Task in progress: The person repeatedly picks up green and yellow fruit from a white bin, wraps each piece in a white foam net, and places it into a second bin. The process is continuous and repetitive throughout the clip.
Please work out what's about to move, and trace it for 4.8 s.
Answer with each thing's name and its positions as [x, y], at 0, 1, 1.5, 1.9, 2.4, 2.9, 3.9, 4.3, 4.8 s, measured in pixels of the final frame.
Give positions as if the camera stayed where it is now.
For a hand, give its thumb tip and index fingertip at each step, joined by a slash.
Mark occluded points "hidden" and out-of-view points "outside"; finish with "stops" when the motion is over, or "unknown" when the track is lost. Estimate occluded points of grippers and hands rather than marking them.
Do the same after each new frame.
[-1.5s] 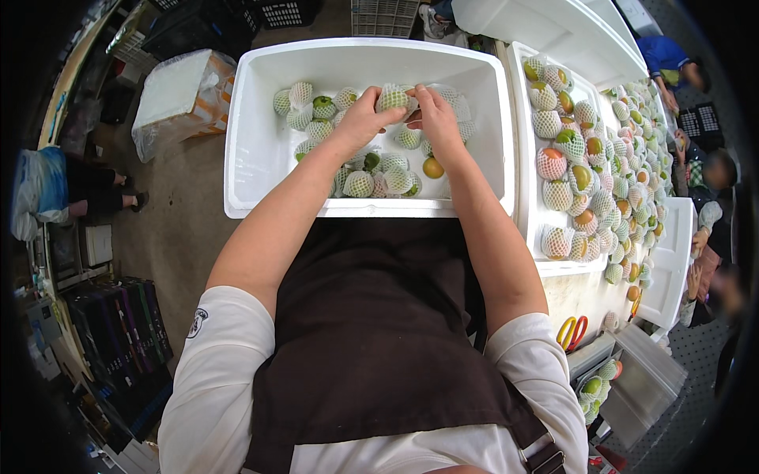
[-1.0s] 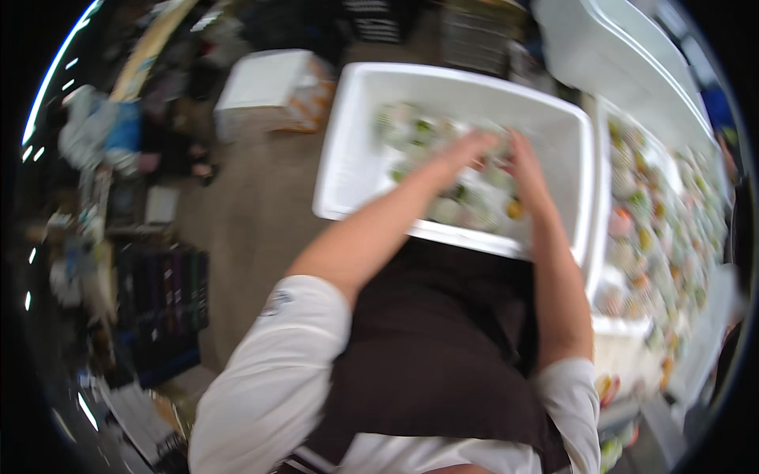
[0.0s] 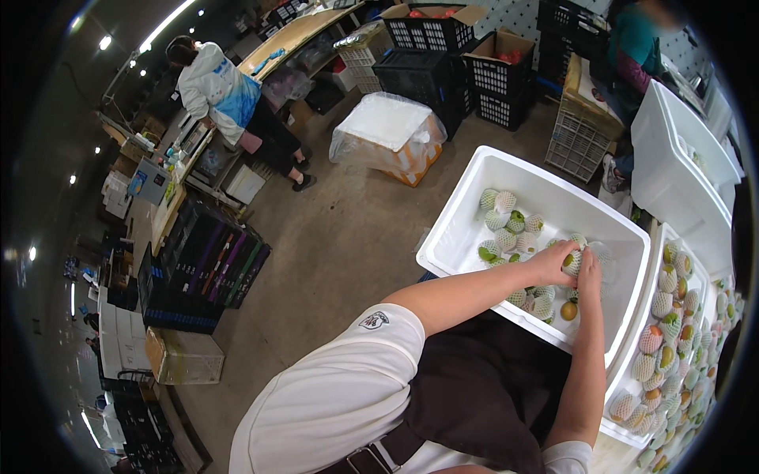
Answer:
green fruit in white foam net: [573, 263] [595, 369] outside hidden hidden hidden hidden hidden hidden
green-yellow fruit: [542, 307] [542, 307] [542, 307] [542, 307] [542, 307] [531, 304] [570, 254] [595, 253] [597, 261]
white foam net: [542, 307] [542, 307] [542, 307] [542, 307] [542, 307] [531, 304] [566, 250] [566, 258] [572, 251]
left hand: [573, 286]/[578, 244] [561, 239]/[561, 230] [559, 238]/[560, 237] [561, 246]/[559, 243] [555, 225]/[555, 228] [557, 227]/[557, 231] [560, 240]/[560, 239] [564, 246]/[563, 254] [566, 227]/[565, 239]
right hand: [587, 249]/[580, 251] [621, 366]/[601, 357] outside outside [587, 359]/[590, 354] [532, 306]/[547, 294] [566, 254]/[574, 248] [606, 248]/[589, 239] [612, 248]/[592, 246]

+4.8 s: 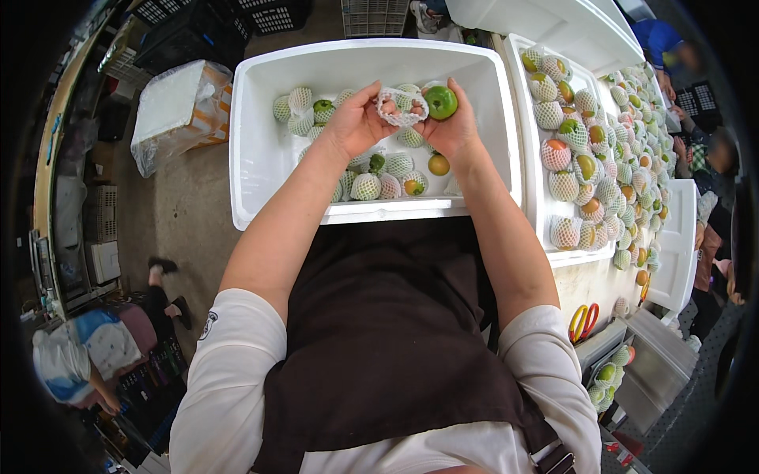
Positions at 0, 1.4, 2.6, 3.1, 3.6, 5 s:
green-yellow fruit: [440, 102] [433, 101] [407, 100] [402, 100] [397, 105] [395, 105]
white foam net: [402, 107] [383, 108] [386, 95] [380, 113] [395, 121] [395, 105]
left hand: [378, 86]/[385, 99] [382, 96]/[387, 93] [407, 107]/[398, 91] [383, 103]/[387, 102] [391, 91]/[403, 94] [384, 95]/[396, 111]
right hand: [452, 81]/[426, 90] [439, 86]/[418, 88] [416, 90]/[409, 96] [412, 91]/[411, 92] [421, 90]/[413, 92] [386, 116]/[399, 91]

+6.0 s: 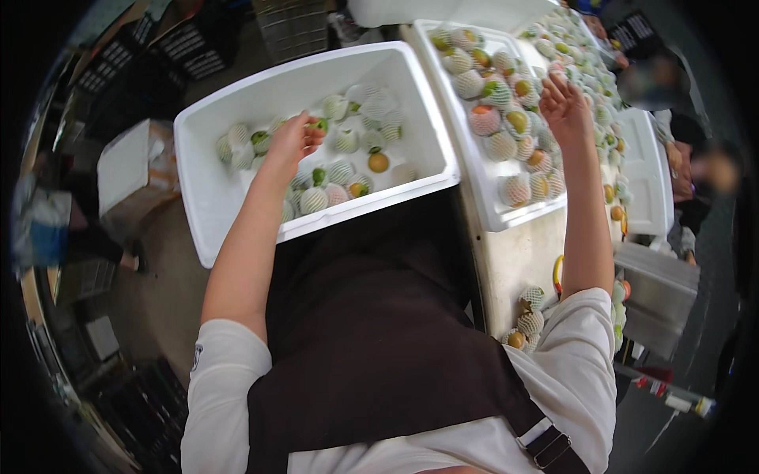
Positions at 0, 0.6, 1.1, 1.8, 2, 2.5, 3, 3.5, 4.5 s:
orange-yellow fruit: [358, 187] [358, 187] [356, 178] [327, 129] [334, 117] [342, 115] [347, 110] [333, 101] [327, 105]
white foam net: [359, 185] [359, 185] [357, 178] [322, 128] [313, 125] [318, 122] [319, 115] [303, 124] [320, 136]
left hand: [305, 113]/[316, 122] [306, 114]/[317, 124] [312, 113]/[319, 122] [312, 116]/[318, 124] [298, 107]/[311, 107] [299, 101]/[317, 102] [298, 101]/[312, 99] [303, 119]/[304, 110] [307, 109]/[323, 116]
right hand: [567, 80]/[544, 73] [343, 177]/[341, 160] [352, 183]/[371, 174] [320, 133]/[329, 121] [342, 102]/[332, 104] [347, 95]/[337, 112] [352, 90]/[343, 107] [344, 99]/[335, 88] [331, 107]/[330, 98]

